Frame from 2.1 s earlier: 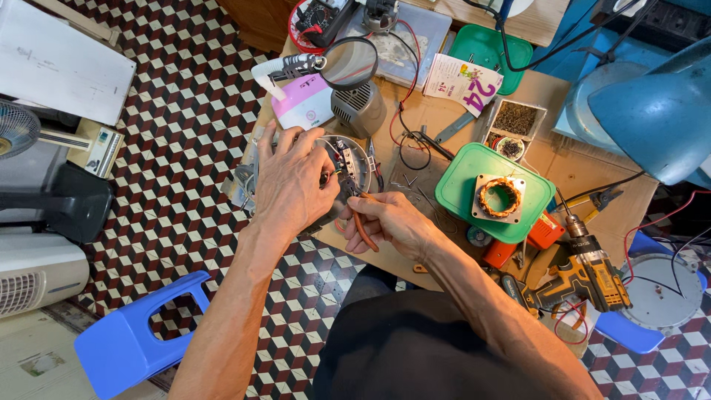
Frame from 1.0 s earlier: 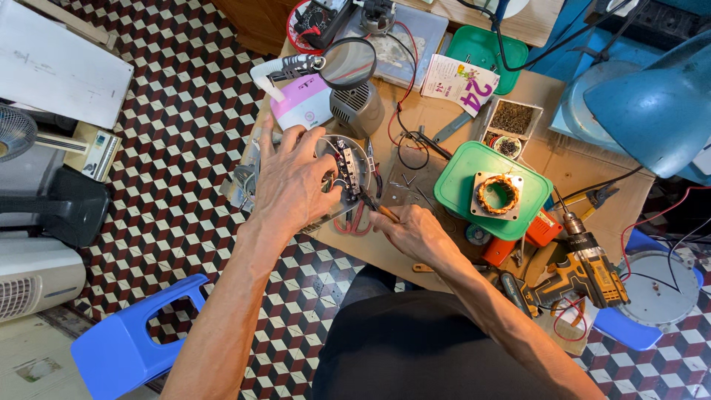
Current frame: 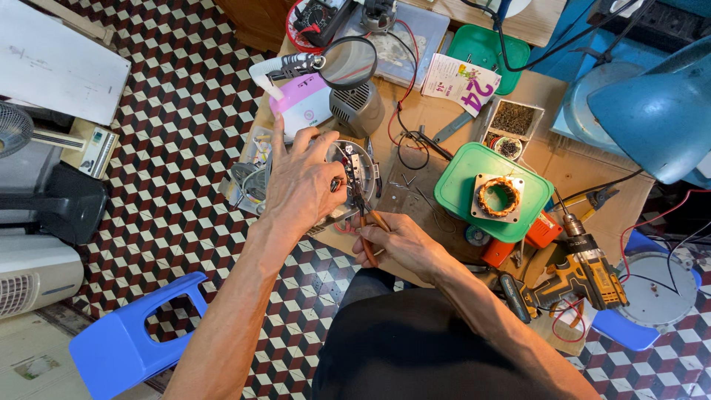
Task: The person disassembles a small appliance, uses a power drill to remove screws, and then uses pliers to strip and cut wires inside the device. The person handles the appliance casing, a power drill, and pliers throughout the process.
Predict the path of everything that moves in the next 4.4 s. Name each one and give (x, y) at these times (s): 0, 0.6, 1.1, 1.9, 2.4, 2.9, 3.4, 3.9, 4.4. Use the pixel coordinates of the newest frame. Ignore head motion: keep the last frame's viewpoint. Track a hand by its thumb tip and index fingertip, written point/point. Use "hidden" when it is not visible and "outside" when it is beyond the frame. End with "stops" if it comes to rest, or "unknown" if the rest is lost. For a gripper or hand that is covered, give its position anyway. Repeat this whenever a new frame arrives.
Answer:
grey fan stand housing with wires and switches: (333, 182) (332, 181) (330, 181) (322, 185) (297, 190) (300, 187) (298, 198) (298, 205) (288, 205)
orange-handled cutting pliers: (368, 220) (366, 217) (365, 216) (388, 192) (384, 187) (383, 188) (387, 188) (384, 192) (373, 193)
left hand: (342, 189)/(340, 182) (340, 186)/(336, 182) (338, 187)/(333, 183) (345, 192)/(322, 187) (285, 228)/(269, 215) (294, 217)/(291, 194) (318, 231)/(308, 215) (279, 248)/(271, 239) (258, 239)/(252, 229)
right hand: (365, 225)/(354, 232) (360, 213)/(351, 231) (357, 213)/(354, 235) (367, 196)/(369, 202) (358, 198)/(363, 199) (358, 200)/(361, 199) (363, 202)/(362, 202) (360, 207)/(359, 206) (350, 208)/(350, 204)

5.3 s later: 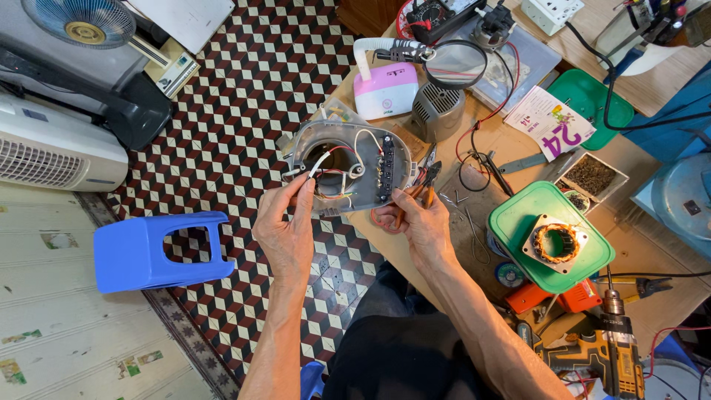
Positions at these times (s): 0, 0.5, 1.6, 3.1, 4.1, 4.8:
grey fan stand housing with wires and switches: (345, 166) (342, 169) (332, 175) (334, 165) (340, 159) (327, 164)
orange-handled cutting pliers: (423, 187) (425, 185) (411, 190) (417, 187) (383, 175) (383, 165)
left hand: (309, 187)/(307, 176) (303, 192)/(301, 185) (285, 198)/(279, 190) (345, 217)/(310, 186) (350, 217)/(342, 209) (342, 213)/(329, 201)
right hand: (399, 192)/(398, 193) (397, 194)/(399, 194) (386, 199)/(391, 200) (392, 192)/(394, 192) (362, 187)/(361, 191) (359, 183)/(363, 181)

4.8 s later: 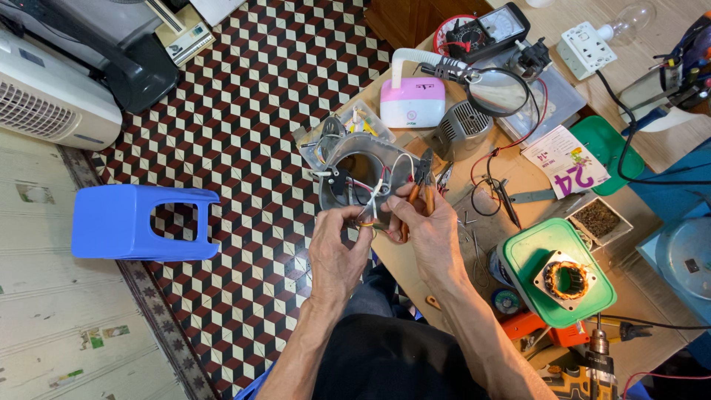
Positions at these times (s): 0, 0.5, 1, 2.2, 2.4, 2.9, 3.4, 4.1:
grey fan stand housing with wires and switches: (364, 173) (370, 169) (371, 165) (376, 170) (373, 172) (364, 184) (370, 181) (388, 167)
orange-handled cutting pliers: (421, 187) (409, 191) (406, 198) (416, 199) (410, 196) (407, 175) (413, 173) (441, 180)
left hand: (369, 225)/(358, 211) (371, 226)/(360, 204) (359, 217)/(356, 204) (361, 207)/(362, 184) (361, 202)/(364, 184) (355, 194)/(358, 173) (381, 184)/(379, 173) (393, 153)/(387, 148)
right hand: (394, 199)/(397, 198) (389, 203)/(390, 195) (385, 211)/(384, 202) (398, 206)/(396, 199) (395, 206)/(390, 198) (394, 194)/(387, 183) (399, 183)/(394, 177) (420, 180)/(413, 183)

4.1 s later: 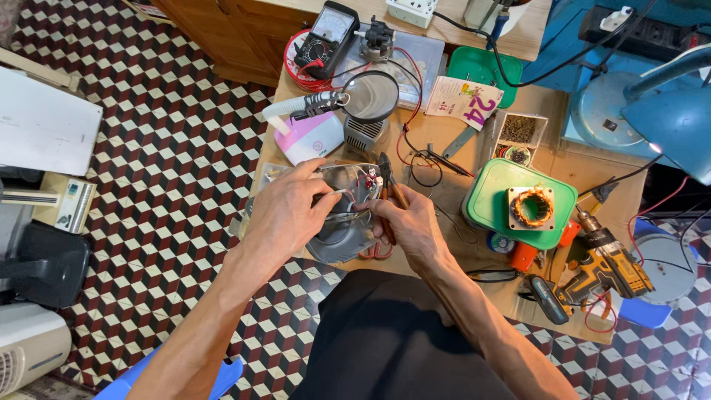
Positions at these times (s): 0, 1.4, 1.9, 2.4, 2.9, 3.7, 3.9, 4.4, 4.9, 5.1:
grey fan stand housing with wires and switches: (339, 209) (335, 206) (335, 206) (337, 205) (335, 219) (351, 228) (343, 222) (357, 226) stops
orange-handled cutting pliers: (389, 189) (393, 186) (395, 188) (394, 185) (430, 202) (451, 248) (445, 254) (443, 251) (442, 247) (437, 247)
left hand: (335, 197)/(327, 195) (330, 183)/(324, 183) (330, 185)/(323, 183) (338, 190)/(331, 178) (390, 220)/(388, 203) (431, 242)/(432, 208) (428, 234)/(434, 204) (429, 233)/(442, 229) (435, 217)/(430, 215) (435, 215)/(431, 214)
right hand: (372, 201)/(368, 206) (376, 192)/(373, 192) (381, 196)/(375, 196) (381, 194)/(376, 196) (417, 207)/(412, 205) (439, 246)/(438, 239) (436, 249)/(436, 242) (436, 245)/(438, 239) (430, 243)/(429, 237) (428, 242)/(426, 237)

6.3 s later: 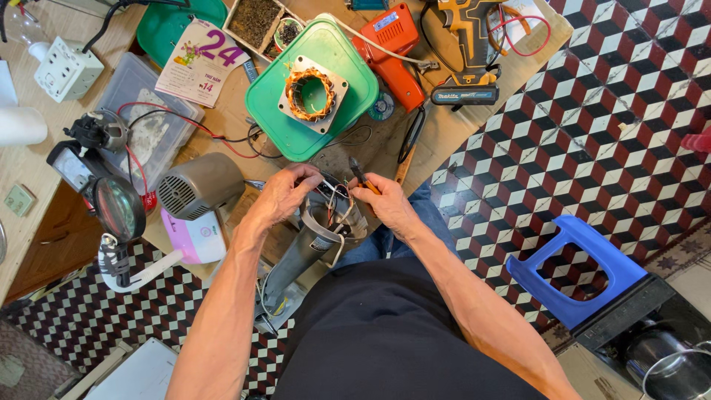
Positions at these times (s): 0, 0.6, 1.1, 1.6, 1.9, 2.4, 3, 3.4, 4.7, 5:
grey fan stand housing with wires and switches: (300, 253) (311, 255) (310, 250) (319, 249) (325, 248) stops
orange-handled cutting pliers: (366, 182) (365, 194) (356, 186) (350, 187) (356, 189) (366, 186) (366, 184) (363, 183) (357, 168) (360, 167)
left hand: (317, 179)/(318, 178) (328, 185)/(328, 180) (315, 178)/(310, 184) (328, 170)/(333, 178) (332, 173)/(328, 181) (332, 175)/(332, 185) (333, 178)/(333, 191) (326, 178)/(327, 186) (374, 185)/(372, 177) (365, 182)/(364, 178)
right hand: (354, 190)/(349, 189) (346, 200)/(348, 205) (341, 194)/(341, 197) (340, 197)/(344, 204) (344, 198)/(349, 205) (354, 199)/(358, 196) (356, 191)/(360, 197) (355, 198)/(355, 196) (357, 172)/(354, 178) (362, 171)/(364, 170)

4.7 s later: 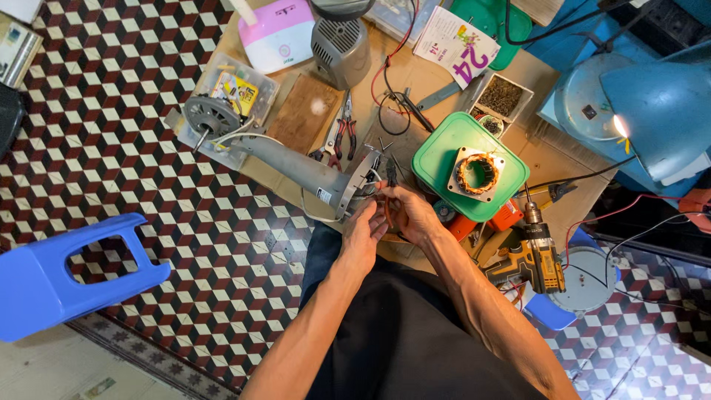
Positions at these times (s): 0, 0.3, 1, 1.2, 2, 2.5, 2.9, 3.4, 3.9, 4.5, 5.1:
grey fan stand housing with wires and switches: (298, 168) (299, 169) (295, 168) (297, 171) (287, 178) (279, 163) (238, 139) (224, 138) stops
orange-handled cutting pliers: (390, 189) (390, 191) (387, 215) (389, 227) (382, 196) (339, 180) (304, 160) (289, 155) (286, 158) stops
left hand: (370, 204)/(375, 199) (374, 197)/(376, 194) (369, 199)/(373, 198) (368, 201)/(371, 200) (335, 209)/(340, 209) (251, 177)/(261, 180) (169, 139)/(182, 142) (143, 134)/(158, 142) (143, 137)/(158, 145) (142, 143)/(160, 148) (148, 142)/(147, 134)
right hand: (386, 190)/(378, 187) (387, 194)/(387, 195) (382, 223)/(394, 237) (389, 239)/(396, 249) (372, 204)/(367, 211) (332, 178)/(321, 179) (295, 159)/(284, 165) (280, 156)/(275, 164) (276, 159)/(266, 163) stops

